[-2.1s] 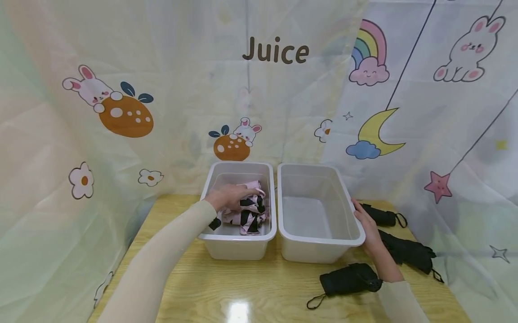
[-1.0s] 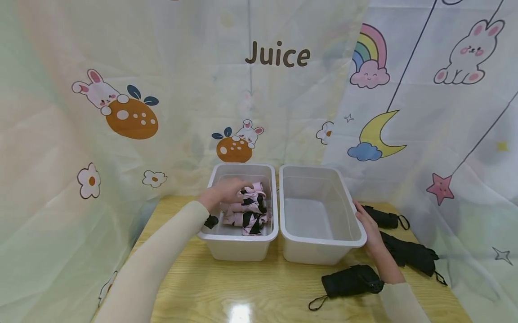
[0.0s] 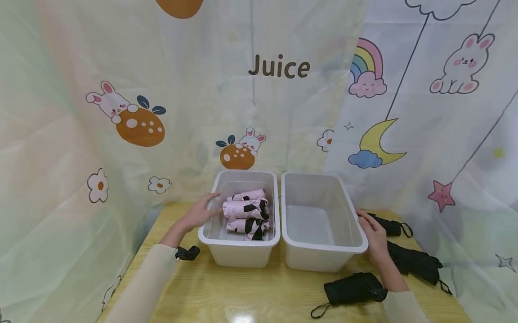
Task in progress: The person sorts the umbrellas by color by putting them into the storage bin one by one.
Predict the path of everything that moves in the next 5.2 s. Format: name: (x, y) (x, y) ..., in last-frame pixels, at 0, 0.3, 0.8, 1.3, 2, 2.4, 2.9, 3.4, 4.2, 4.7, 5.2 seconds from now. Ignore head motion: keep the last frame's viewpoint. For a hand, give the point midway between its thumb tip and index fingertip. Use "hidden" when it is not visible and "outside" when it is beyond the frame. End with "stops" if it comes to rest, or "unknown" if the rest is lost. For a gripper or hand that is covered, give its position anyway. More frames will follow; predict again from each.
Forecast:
compact black sleeved umbrella: (352, 289) (352, 289) (352, 289) (353, 290) (354, 286) (353, 286) (344, 282) (333, 262) (317, 188) (311, 194) (308, 202)
left hand: (221, 201) (215, 200) (212, 205) stops
right hand: (362, 214) (368, 219) (363, 253) (351, 298) (347, 289) (345, 292) (339, 288) (327, 268) (314, 192) (308, 198) (305, 203)

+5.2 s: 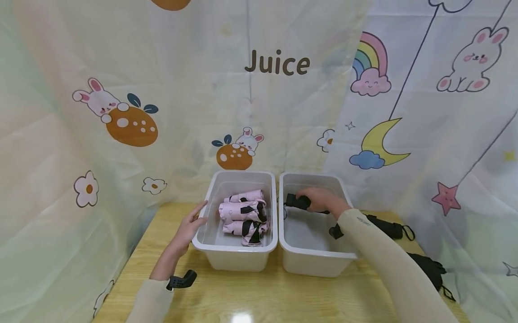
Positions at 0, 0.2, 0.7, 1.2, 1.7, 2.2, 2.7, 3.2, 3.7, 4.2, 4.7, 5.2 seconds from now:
compact black sleeved umbrella: (308, 204) (305, 204) (304, 208) (303, 211) stops
loosely folded black umbrella: (421, 268) (421, 268) (421, 268) (421, 268) (421, 268) (421, 268) (421, 268) (421, 268) (401, 260) (395, 262) (399, 231) (369, 200)
right hand: (305, 205) (303, 206) (303, 210) (301, 214) (301, 214) (307, 191) (360, 206) (389, 243) (387, 257) (382, 258) (389, 228) (352, 199)

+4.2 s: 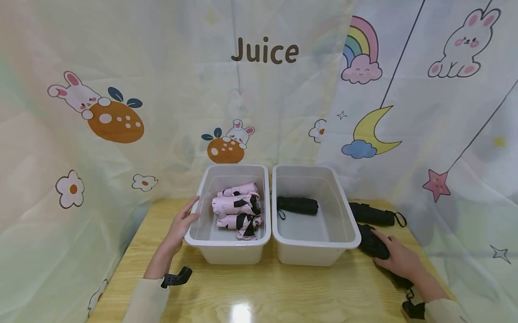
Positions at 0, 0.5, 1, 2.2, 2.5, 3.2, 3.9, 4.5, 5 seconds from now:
loosely folded black umbrella: (385, 254) (388, 224) (356, 193) (302, 199) (306, 203) (304, 215) (304, 219) stops
right hand: (375, 246) (381, 217) (344, 190) (295, 198) (297, 204) (292, 217) (290, 217) (307, 188) (363, 199)

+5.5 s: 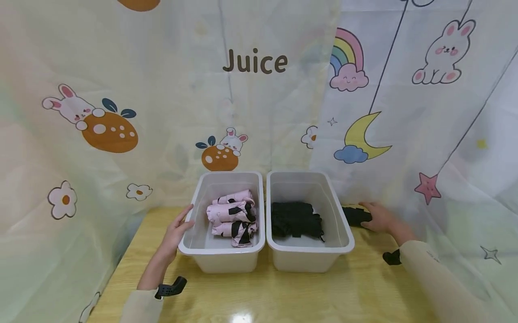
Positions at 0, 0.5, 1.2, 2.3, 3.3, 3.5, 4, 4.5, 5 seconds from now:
long black sleeved umbrella: (364, 217) (365, 220) (362, 230) (361, 230) (348, 184) (335, 179) (312, 180) (301, 189) (297, 196)
right hand: (364, 214) (361, 220) (355, 225) (357, 220) (341, 179) (329, 177) (306, 177) (294, 187) (291, 197)

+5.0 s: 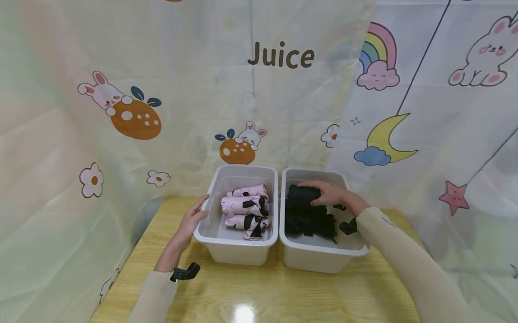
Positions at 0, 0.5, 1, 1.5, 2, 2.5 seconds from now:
long black sleeved umbrella: (313, 196) (310, 202) (310, 204) stops
right hand: (307, 195) (303, 200) (302, 204) (302, 205) (304, 202) (317, 181)

